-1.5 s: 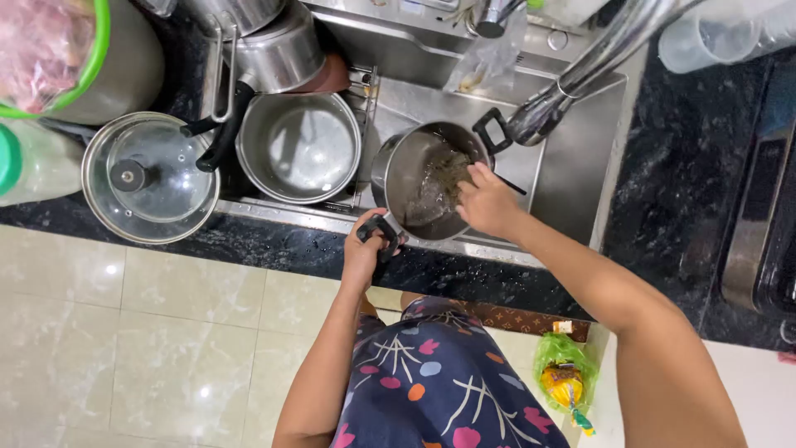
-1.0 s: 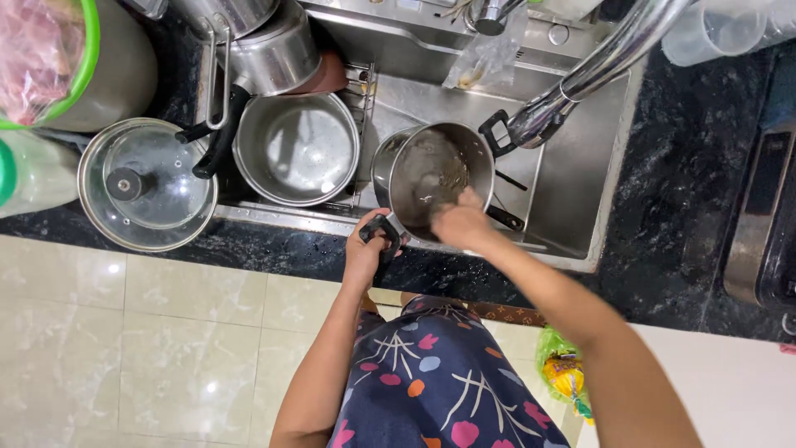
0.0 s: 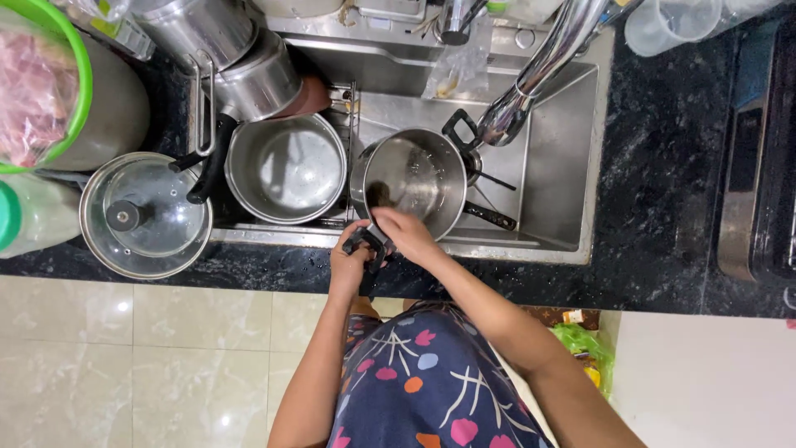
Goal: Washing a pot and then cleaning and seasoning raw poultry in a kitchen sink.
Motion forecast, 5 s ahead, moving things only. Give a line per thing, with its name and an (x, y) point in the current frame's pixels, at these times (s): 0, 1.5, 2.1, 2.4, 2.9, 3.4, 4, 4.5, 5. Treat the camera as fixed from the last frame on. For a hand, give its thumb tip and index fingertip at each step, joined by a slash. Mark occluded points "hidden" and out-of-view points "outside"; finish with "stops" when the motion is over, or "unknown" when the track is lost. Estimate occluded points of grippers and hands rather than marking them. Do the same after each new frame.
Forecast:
steel pot with two black handles: (410, 184) (410, 164) (422, 174) (438, 175) (463, 145) (483, 152) (465, 167) (470, 170) (488, 180)
brownish scouring pad: (379, 199) (507, 140) stops
left hand: (369, 252)/(369, 223) (407, 265)/(425, 212) (355, 237)/(361, 204) (373, 245)/(373, 215) (374, 230)/(378, 207) (389, 228)/(399, 211) (390, 234)/(395, 211) (388, 222)/(388, 203) (405, 214)/(410, 214)
right hand: (380, 218)/(372, 212) (407, 180)/(399, 170) (459, 179)/(459, 183) (480, 22)/outside (520, 77)/(526, 38) (492, 71)/(491, 55) (513, 96)/(514, 92) (546, 152)/(551, 152) (564, 209)/(568, 198)

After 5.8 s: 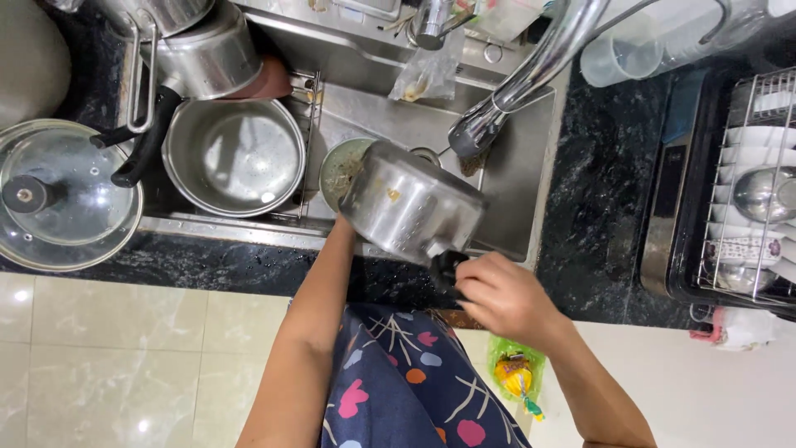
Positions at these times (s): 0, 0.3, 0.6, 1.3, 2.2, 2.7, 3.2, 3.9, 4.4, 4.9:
steel pot with two black handles: (410, 203) (408, 212) (398, 206) (595, 169) (648, 165) stops
chrome gooseneck faucet spout: (537, 68) (537, 68) (537, 68) (537, 68) (537, 68) (631, 39) outside stops
left hand: (360, 186)/(365, 180) (354, 184)/(360, 181) (359, 183)/(364, 182) (495, 139)/(494, 142) (490, 164)/(488, 153) (406, 134)/(411, 117) (376, 167)/(385, 129) outside outside outside
right hand: (462, 305)/(466, 294) (453, 328)/(454, 319) (459, 339)/(462, 327) (713, 214)/(704, 207) (730, 220)/(753, 217) (585, 99)/(601, 84) (485, 135)/(479, 123) (295, 162)/(290, 138) outside outside

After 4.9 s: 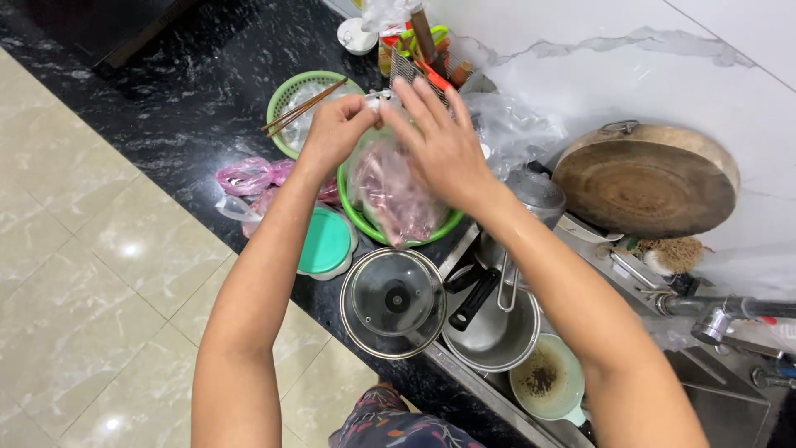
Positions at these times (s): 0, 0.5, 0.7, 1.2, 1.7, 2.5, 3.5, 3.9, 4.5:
clear bag of raw poultry: (393, 187) (402, 187) (391, 193) (390, 173) (487, 197) (648, 381) (686, 403) (716, 429) outside
clear outer plastic bag: (391, 168) (401, 173) (392, 175) (389, 157) (501, 161) (693, 362) (631, 394) (578, 367) (579, 306)
left hand: (375, 112)/(377, 124) (371, 106)/(378, 121) (377, 106)/(385, 115) (379, 83)/(392, 87) (495, 2)/(481, 39) (600, 346)/(616, 331) (521, 371)/(524, 373) (533, 325)/(539, 327) (604, 220)/(610, 226)
right hand: (415, 162)/(384, 111) (430, 252)/(422, 241) (400, 178)/(393, 166) (412, 187)/(414, 171) (574, 169)/(556, 150) outside outside outside outside

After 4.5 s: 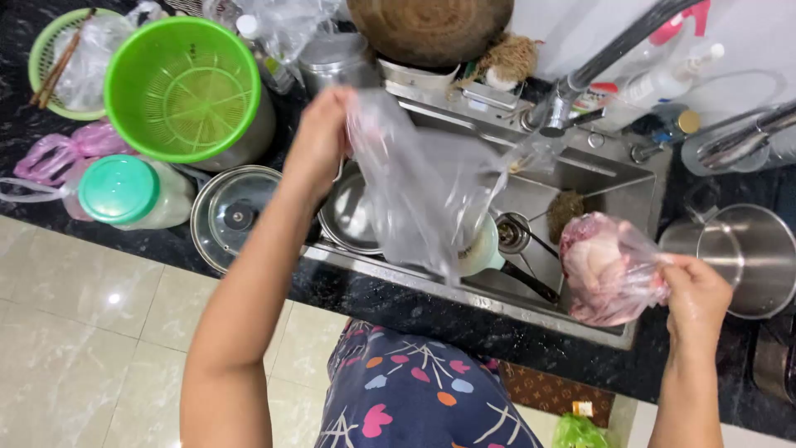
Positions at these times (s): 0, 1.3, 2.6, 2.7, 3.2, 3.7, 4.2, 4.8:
clear bag of raw poultry: (606, 268) (552, 278) (538, 224) (538, 227) (523, 243) (529, 236) (542, 230) (558, 235)
clear outer plastic bag: (417, 187) (319, 107) stops
left hand: (346, 101)/(357, 103) (470, 191)/(476, 182) (528, 253)/(530, 245) (530, 253)/(532, 248) (525, 256)/(523, 256) (530, 257)/(525, 258) (535, 261)/(526, 253) (552, 216)/(558, 216)
right hand: (664, 268)/(658, 263) (595, 285)/(591, 278) (583, 245)/(582, 239) (582, 248)/(582, 242) (537, 288)/(542, 275) (540, 268)/(553, 251) (553, 260)/(550, 244) (594, 269)/(594, 271)

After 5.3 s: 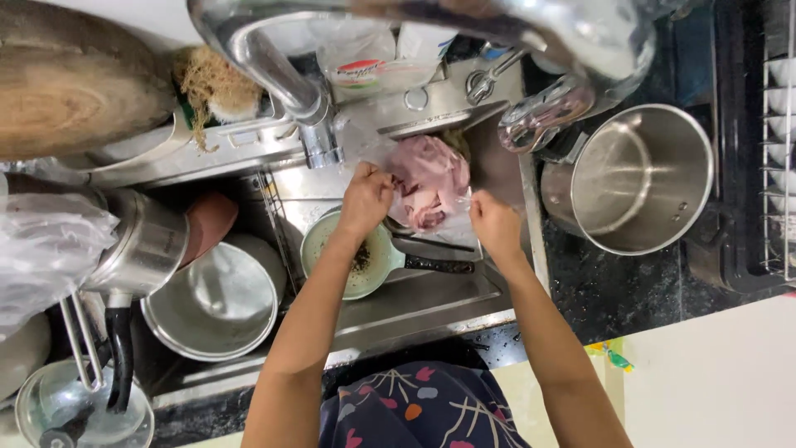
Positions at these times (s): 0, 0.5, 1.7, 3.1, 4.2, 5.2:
clear bag of raw poultry: (427, 184) (413, 190) (413, 190) (392, 187) stops
raw poultry leg: hidden hidden (396, 221) (327, 274) (334, 260) (334, 259)
left hand: (387, 187)/(389, 185) (356, 214)/(348, 184) (371, 223)/(361, 201) outside outside outside/(35, 447)
right hand: (474, 202)/(475, 200) (467, 230)/(460, 208) (421, 224)/(416, 221) (378, 240)/(375, 229) (386, 231)/(383, 224) (384, 237)/(381, 232)

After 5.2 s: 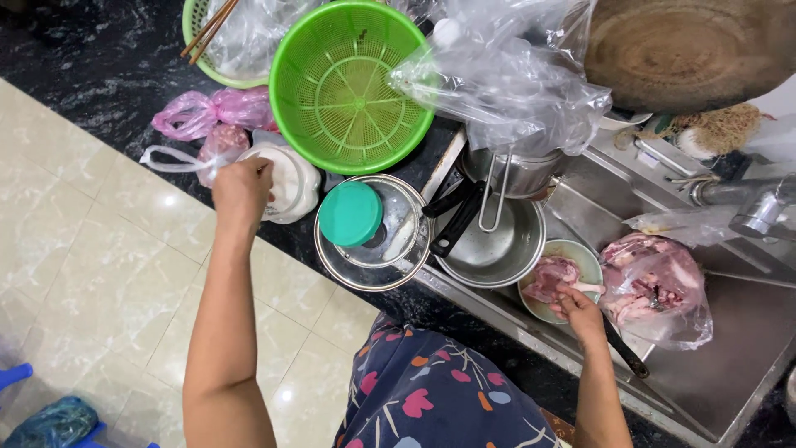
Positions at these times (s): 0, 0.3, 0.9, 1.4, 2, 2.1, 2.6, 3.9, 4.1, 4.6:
small white plastic spoon: hidden hidden (272, 170) (267, 167) (399, 186) (432, 203) (554, 267) (536, 255) (518, 246) (205, 60)
left hand: (272, 165)/(272, 166) (269, 169)/(265, 168) (269, 165)/(271, 155) (244, 174)/(248, 165) (361, 185)/(367, 174) (396, 199)/(404, 189) (546, 266)/(546, 258) (522, 239)/(521, 243) (500, 227)/(499, 222) (182, 90)/(185, 76)
right hand: (563, 294)/(557, 287) (563, 296)/(557, 289) (562, 293)/(555, 287) (567, 291)/(561, 283) (583, 305)/(578, 296) (584, 308)/(578, 298) (592, 329)/(586, 318) (586, 330)/(579, 319) (592, 332)/(584, 321) (570, 306)/(568, 297)

